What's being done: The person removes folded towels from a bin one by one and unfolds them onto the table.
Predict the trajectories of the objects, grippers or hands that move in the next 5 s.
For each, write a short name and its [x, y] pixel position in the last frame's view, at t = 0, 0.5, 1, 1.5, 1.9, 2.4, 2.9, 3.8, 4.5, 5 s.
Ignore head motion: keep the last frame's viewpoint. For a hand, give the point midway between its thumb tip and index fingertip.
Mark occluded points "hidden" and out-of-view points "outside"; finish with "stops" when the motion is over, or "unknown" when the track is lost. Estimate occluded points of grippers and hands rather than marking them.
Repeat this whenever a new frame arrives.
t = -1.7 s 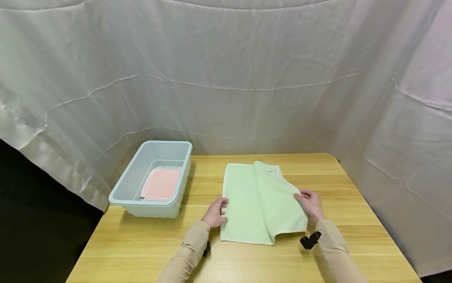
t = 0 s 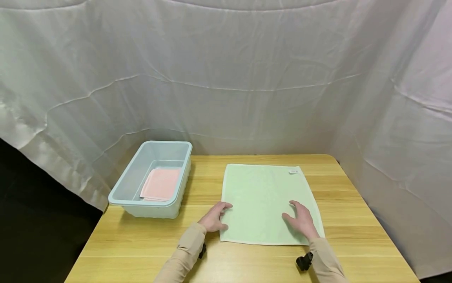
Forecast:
light green towel: [268, 203] [271, 202] [277, 200] [283, 197] [288, 195] [293, 193] [294, 193] [309, 187] stops
left hand: [231, 217] [236, 217] [243, 216] [250, 213] [255, 211] [262, 210] [260, 216] [275, 208] [279, 207] [280, 207]
right hand: [289, 207] [296, 204] [300, 202] [307, 199] [313, 197] [323, 194] [313, 202] [331, 195] [334, 195] [335, 194]

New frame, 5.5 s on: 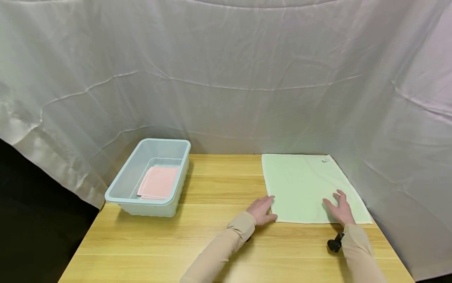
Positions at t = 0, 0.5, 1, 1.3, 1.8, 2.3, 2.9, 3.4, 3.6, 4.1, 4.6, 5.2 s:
light blue plastic bin: [150, 177] [150, 177] [150, 177] [150, 177] [150, 177] [150, 177] [150, 177] [150, 177] [150, 177] [160, 178] [171, 179] [188, 182]
pink towel: [158, 182] [158, 182] [158, 182] [158, 182] [158, 182] [158, 182] [158, 182] [158, 182] [158, 182] [166, 183] [176, 184] [192, 188]
left hand: [276, 206] [272, 204] [261, 200] [253, 197] [230, 181] [183, 161] [133, 161] [122, 176] [122, 178] [129, 182] [142, 184] [159, 189]
right hand: [333, 193] [326, 192] [318, 193] [312, 192] [301, 187] [295, 185] [294, 184] [292, 185] [291, 185] [289, 185] [287, 186] [280, 186]

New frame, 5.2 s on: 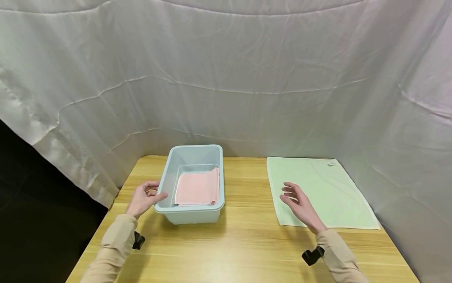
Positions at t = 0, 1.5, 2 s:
light blue plastic bin: [194, 183] [222, 193] [230, 196]
pink towel: [197, 189] [223, 199] [229, 202]
left hand: [165, 189] [195, 201] [202, 204]
right hand: [284, 188] [242, 179] [231, 180]

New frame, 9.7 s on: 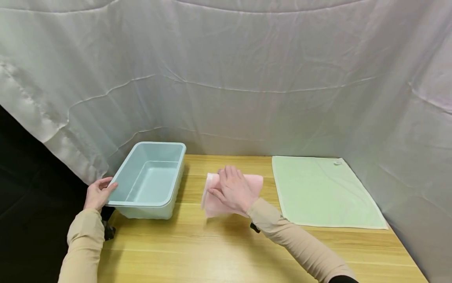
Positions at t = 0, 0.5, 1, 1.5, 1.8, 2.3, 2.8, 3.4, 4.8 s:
pink towel: [232, 194] [232, 197] [232, 194] [229, 204] [232, 206] [234, 207] [238, 208] stops
left hand: [116, 181] [115, 181] [136, 176] [164, 175] [176, 180] [202, 190] [216, 206] [214, 205] [210, 201]
right hand: [217, 183] [217, 185] [218, 180] [214, 188] [220, 185] [238, 184] [246, 191] [247, 193] [227, 204]

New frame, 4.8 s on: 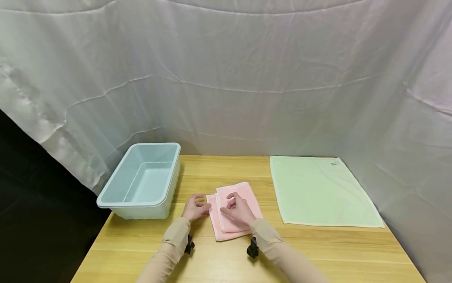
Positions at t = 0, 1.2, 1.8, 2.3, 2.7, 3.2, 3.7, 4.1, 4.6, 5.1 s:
pink towel: [235, 211] [236, 211] [236, 211] [234, 211] [232, 210] [229, 209] [223, 208] [225, 209] [229, 209] [230, 210]
left hand: [208, 201] [210, 202] [210, 202] [207, 199] [208, 197] [205, 196] [194, 194] [187, 192] [186, 192] [199, 190]
right hand: [225, 204] [223, 211] [227, 206] [229, 200] [228, 197] [233, 195] [245, 189] [261, 192] [270, 199] [262, 200]

